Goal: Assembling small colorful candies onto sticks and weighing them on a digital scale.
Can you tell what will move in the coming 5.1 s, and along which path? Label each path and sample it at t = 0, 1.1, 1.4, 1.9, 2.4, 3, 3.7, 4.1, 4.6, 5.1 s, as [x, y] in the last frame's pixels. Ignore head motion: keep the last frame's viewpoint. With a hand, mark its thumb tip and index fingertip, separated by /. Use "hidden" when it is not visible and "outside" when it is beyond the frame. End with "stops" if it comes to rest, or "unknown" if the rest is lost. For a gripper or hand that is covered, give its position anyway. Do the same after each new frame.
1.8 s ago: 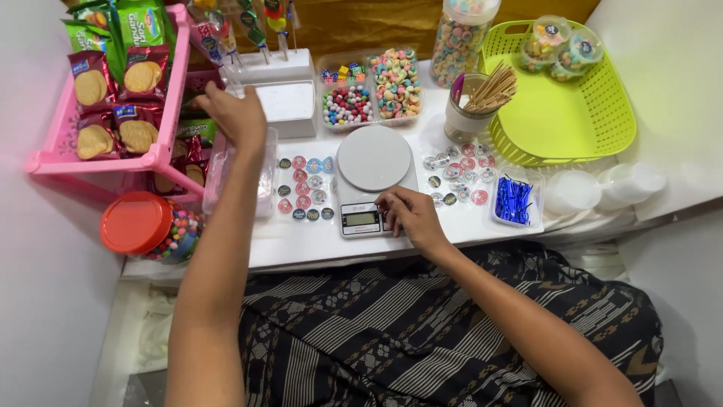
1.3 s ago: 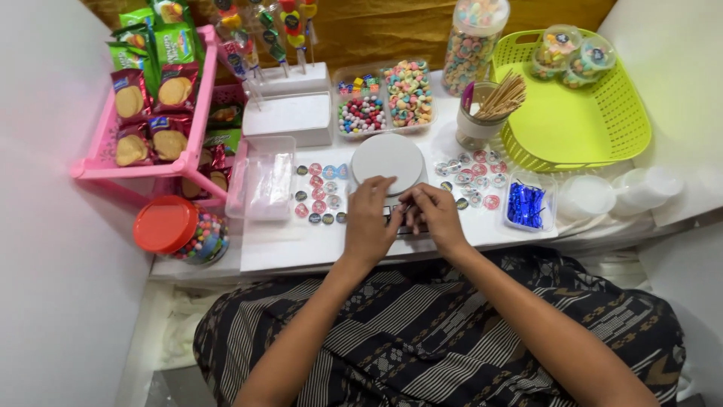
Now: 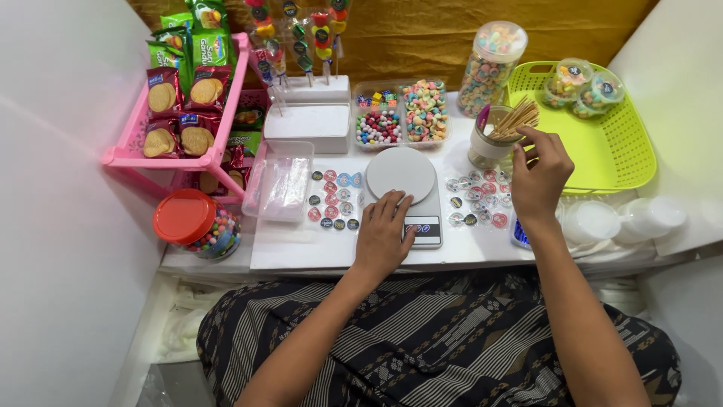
thin wooden skewer: hidden [567, 126] [514, 139] [438, 179] [447, 173] [488, 162] [466, 170] [424, 185] [407, 188] [403, 200]
left hand: [416, 226]/[411, 196] [408, 222]/[407, 199] [410, 223]/[408, 202] [402, 212]/[401, 193] [399, 211]/[400, 191] [393, 205]/[392, 190] [390, 201]/[391, 188] [389, 194]/[391, 197] [368, 190]/[379, 205] [373, 193]/[381, 217]
right hand: [518, 147]/[517, 129] [615, 117]/[617, 120] [524, 134]/[528, 137] [477, 166]/[477, 165] [485, 163]/[489, 165] [495, 159]/[494, 156] [477, 162]/[475, 164] [466, 168]/[468, 173] [448, 176]/[448, 185] [412, 198]/[413, 198]

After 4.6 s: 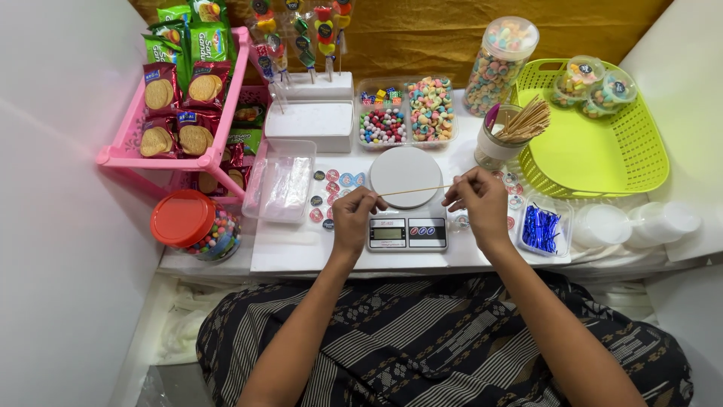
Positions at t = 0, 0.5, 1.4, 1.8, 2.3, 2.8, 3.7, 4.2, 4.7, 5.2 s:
thin wooden skewer: [415, 190] [411, 202] [410, 208] [410, 207] [419, 209] [417, 211] stops
left hand: [374, 192]/[385, 206] [379, 194]/[387, 219] [382, 189]/[386, 196] [382, 182]/[381, 204] [395, 116]/[395, 97] [378, 107]/[373, 108] [378, 95]/[374, 96] [375, 94]/[371, 92] [371, 89]/[369, 91] [375, 95]/[373, 98]
right hand: [457, 178]/[457, 188] [419, 201]/[420, 200] [421, 205]/[413, 205] [420, 206]/[417, 208] [424, 208]/[421, 205] stops

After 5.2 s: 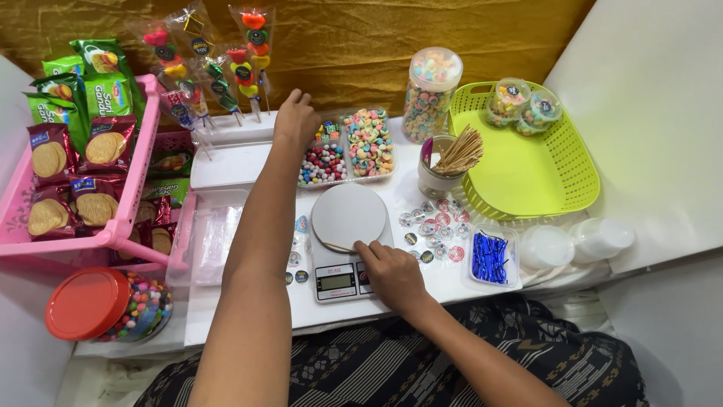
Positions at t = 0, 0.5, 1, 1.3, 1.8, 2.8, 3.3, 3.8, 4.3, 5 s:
thin wooden skewer: [356, 252] [355, 251] [358, 252] [362, 248] [373, 253] [359, 256] [354, 249] [354, 250] stops
blue dice-shaped candy: hidden hidden hidden [324, 173] [356, 228] [342, 227] [335, 219] [340, 220] [345, 223] [348, 230]
left hand: [305, 124]/[305, 126] [306, 122]/[312, 118] [322, 135]/[332, 115] [326, 183]/[324, 166] [358, 240]/[357, 222] [343, 237]/[342, 217] [337, 226]/[337, 216] [341, 226]/[341, 217] [347, 231]/[345, 220] [345, 232]/[349, 231]
right hand: [364, 250]/[359, 245] [365, 251]/[360, 245] [365, 250]/[361, 246] [368, 246]/[361, 246] [375, 260]/[366, 259] [366, 268]/[353, 268] stops

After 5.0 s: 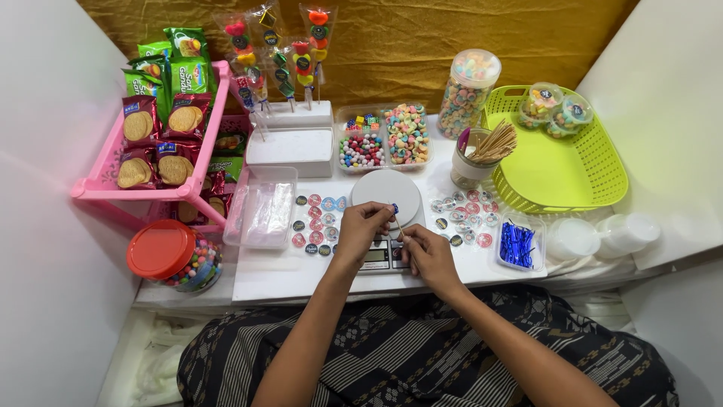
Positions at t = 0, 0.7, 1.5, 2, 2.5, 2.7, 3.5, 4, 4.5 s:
thin wooden skewer: [401, 232] [401, 232] [403, 231] [407, 238] [413, 245] stops
blue dice-shaped candy: [394, 209] [399, 217] [401, 221] [403, 222] [410, 226] [410, 227] stops
left hand: [392, 210]/[394, 211] [397, 221]/[397, 221] [400, 226]/[399, 226] [401, 227]/[402, 230] [409, 232]/[409, 230] [402, 227]/[405, 228] [376, 124]/[383, 115] [366, 121]/[379, 119] [361, 122]/[370, 118]
right hand: [407, 240]/[397, 242] [408, 240]/[398, 240] [408, 239]/[399, 238] [412, 233]/[402, 233] [416, 230]/[412, 222] [416, 228]/[412, 222] [417, 232]/[415, 226] stops

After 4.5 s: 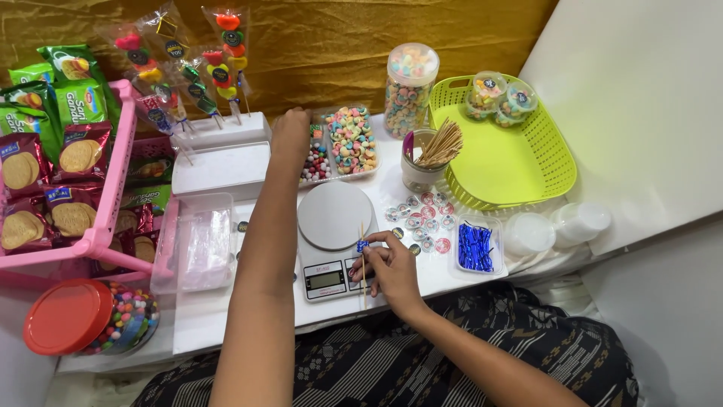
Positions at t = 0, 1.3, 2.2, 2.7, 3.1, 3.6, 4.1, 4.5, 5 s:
thin wooden skewer: [363, 265] [366, 271] [365, 278] [365, 283] [365, 283] [363, 284] [363, 285] [363, 284] [367, 281]
blue dice-shaped candy: [363, 245] [362, 249] [355, 259] stops
green dice-shaped candy: hidden [335, 193] [337, 225] [339, 227] [341, 229] [339, 232] stops
left hand: [298, 126]/[307, 121] [330, 192]/[337, 181] [332, 222]/[338, 215] [334, 223]/[342, 217] [338, 227]/[343, 222] [337, 230]/[340, 222] [335, 231]/[337, 222] [333, 229]/[336, 221] [338, 234]/[339, 224]
right hand: [368, 248]/[364, 242] [368, 251]/[364, 243] [362, 262]/[356, 252] stops

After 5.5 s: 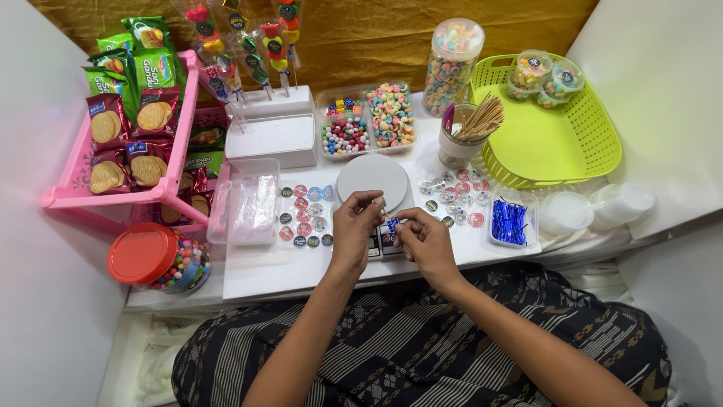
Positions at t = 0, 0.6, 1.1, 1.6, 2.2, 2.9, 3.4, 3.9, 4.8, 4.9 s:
green dice-shaped candy: [382, 206] [387, 210] [389, 213] [390, 214] [395, 209] [400, 212] [401, 213] [397, 216] stops
left hand: [383, 202]/[382, 193] [390, 210]/[382, 207] [394, 212]/[388, 217] [394, 213]/[389, 219] [389, 211]/[390, 209] [393, 214]/[396, 214] [389, 213]/[391, 212] [360, 137]/[361, 137] [360, 111]/[363, 110] [361, 110]/[363, 111]

